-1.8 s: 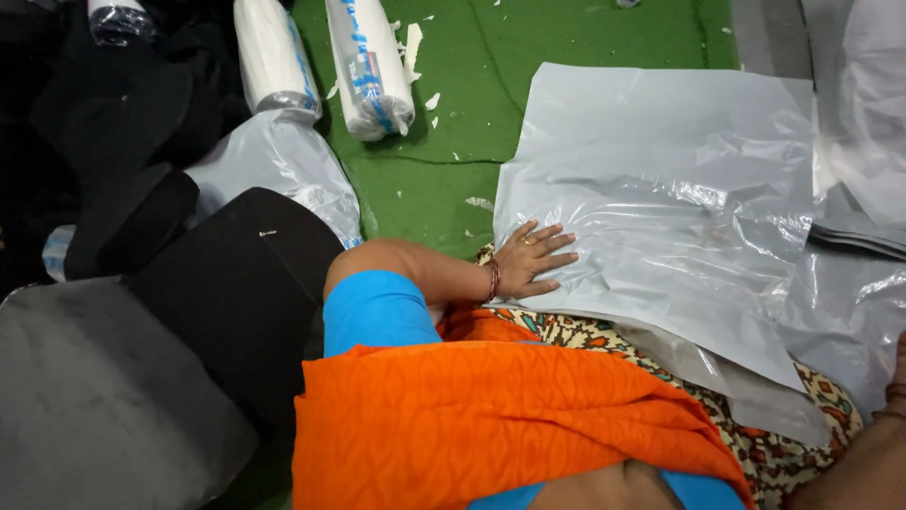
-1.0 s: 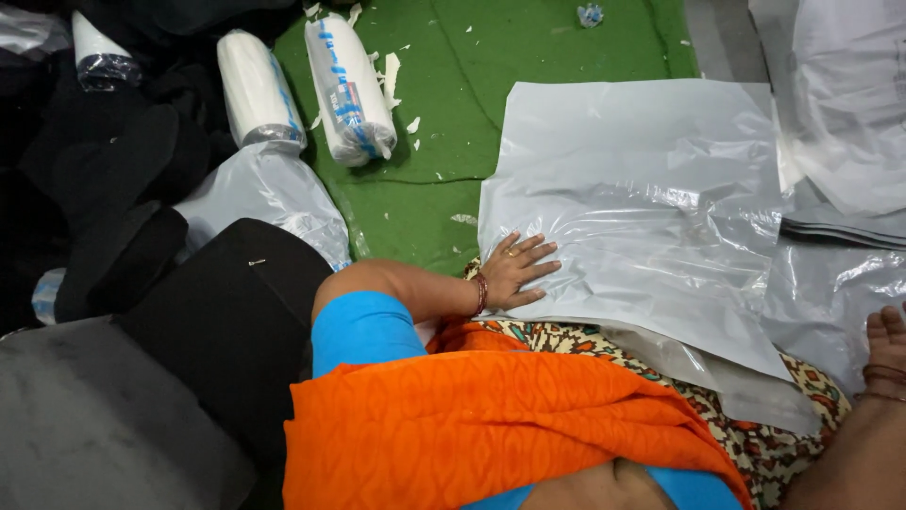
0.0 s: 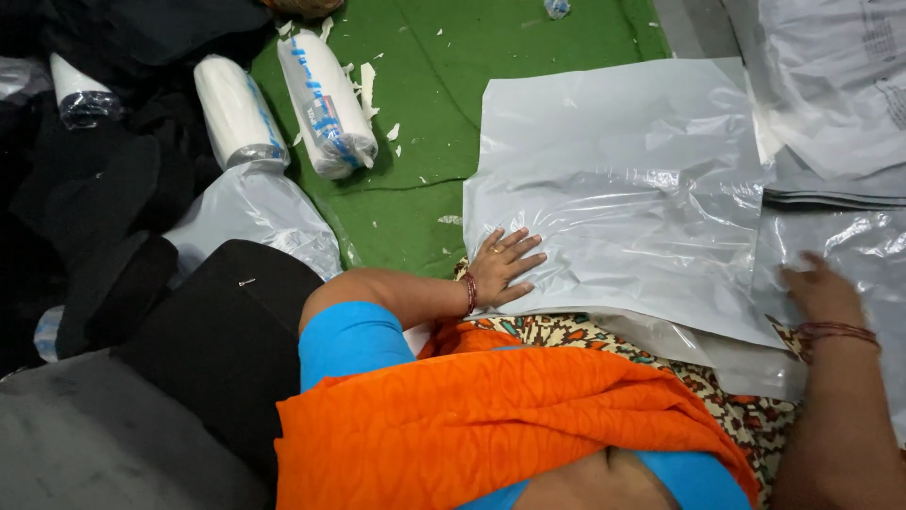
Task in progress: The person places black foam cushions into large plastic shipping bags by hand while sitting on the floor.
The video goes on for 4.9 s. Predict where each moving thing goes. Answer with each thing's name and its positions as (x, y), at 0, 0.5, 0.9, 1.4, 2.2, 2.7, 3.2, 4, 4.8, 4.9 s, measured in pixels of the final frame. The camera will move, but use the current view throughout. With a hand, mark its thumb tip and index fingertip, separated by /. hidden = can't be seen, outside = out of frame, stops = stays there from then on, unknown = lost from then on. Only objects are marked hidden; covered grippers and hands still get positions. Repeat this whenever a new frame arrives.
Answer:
right hand: (795, 264)/(819, 255) (738, 284)/(756, 269) (736, 284)/(753, 270) (786, 255)/(802, 254) (782, 261)/(796, 254) (772, 264)/(786, 254) (766, 268)/(780, 257) (764, 272)/(776, 260) (771, 267)/(786, 254) (786, 262)/(804, 250)

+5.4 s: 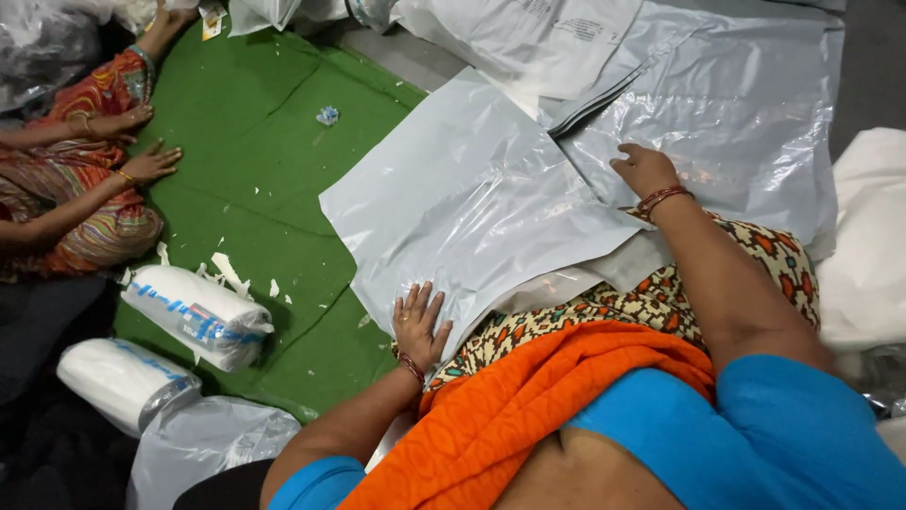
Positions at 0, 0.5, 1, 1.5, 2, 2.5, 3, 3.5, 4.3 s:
right hand: (613, 160)/(622, 144) (603, 170)/(610, 151) (601, 175)/(606, 156) (600, 178)/(605, 160) (594, 183)/(598, 164) (591, 187)/(594, 168) (589, 187)/(594, 170) (589, 190)/(592, 173) (588, 195)/(591, 177)

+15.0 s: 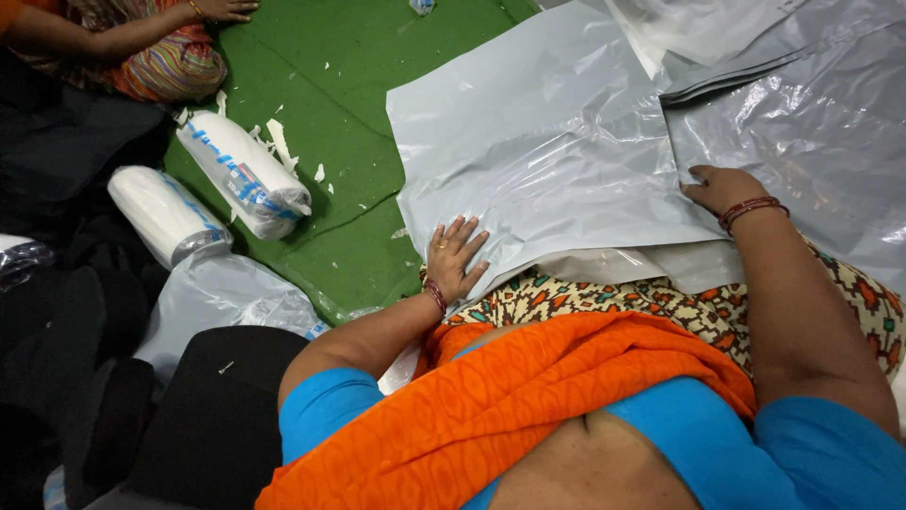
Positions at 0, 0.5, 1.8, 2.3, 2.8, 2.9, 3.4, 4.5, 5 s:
white printed plastic bag: (705, 25) (705, 25) (722, 4) (765, 5) (812, 7) (822, 18) (822, 33) hidden hidden
left hand: (485, 262)/(486, 234) (487, 261)/(488, 231) (488, 263)/(490, 234) (488, 259)/(490, 231) (488, 262)/(491, 233) (488, 265)/(491, 235) (481, 277)/(482, 247) stops
right hand: (679, 190)/(694, 170) (682, 187)/(695, 167) (755, 28)/(750, 30) unknown

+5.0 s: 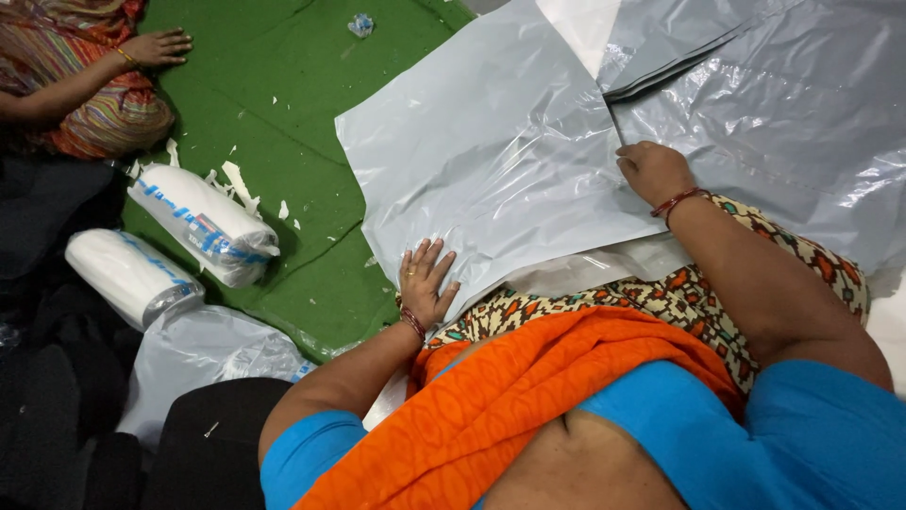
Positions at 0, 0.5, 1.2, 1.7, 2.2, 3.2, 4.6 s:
right hand: (622, 160)/(619, 154) (622, 163)/(619, 154) (621, 163)/(619, 156) (622, 167)/(620, 158) (623, 170)/(622, 157) (720, 99)/(800, 48) (638, 166)/(648, 143)

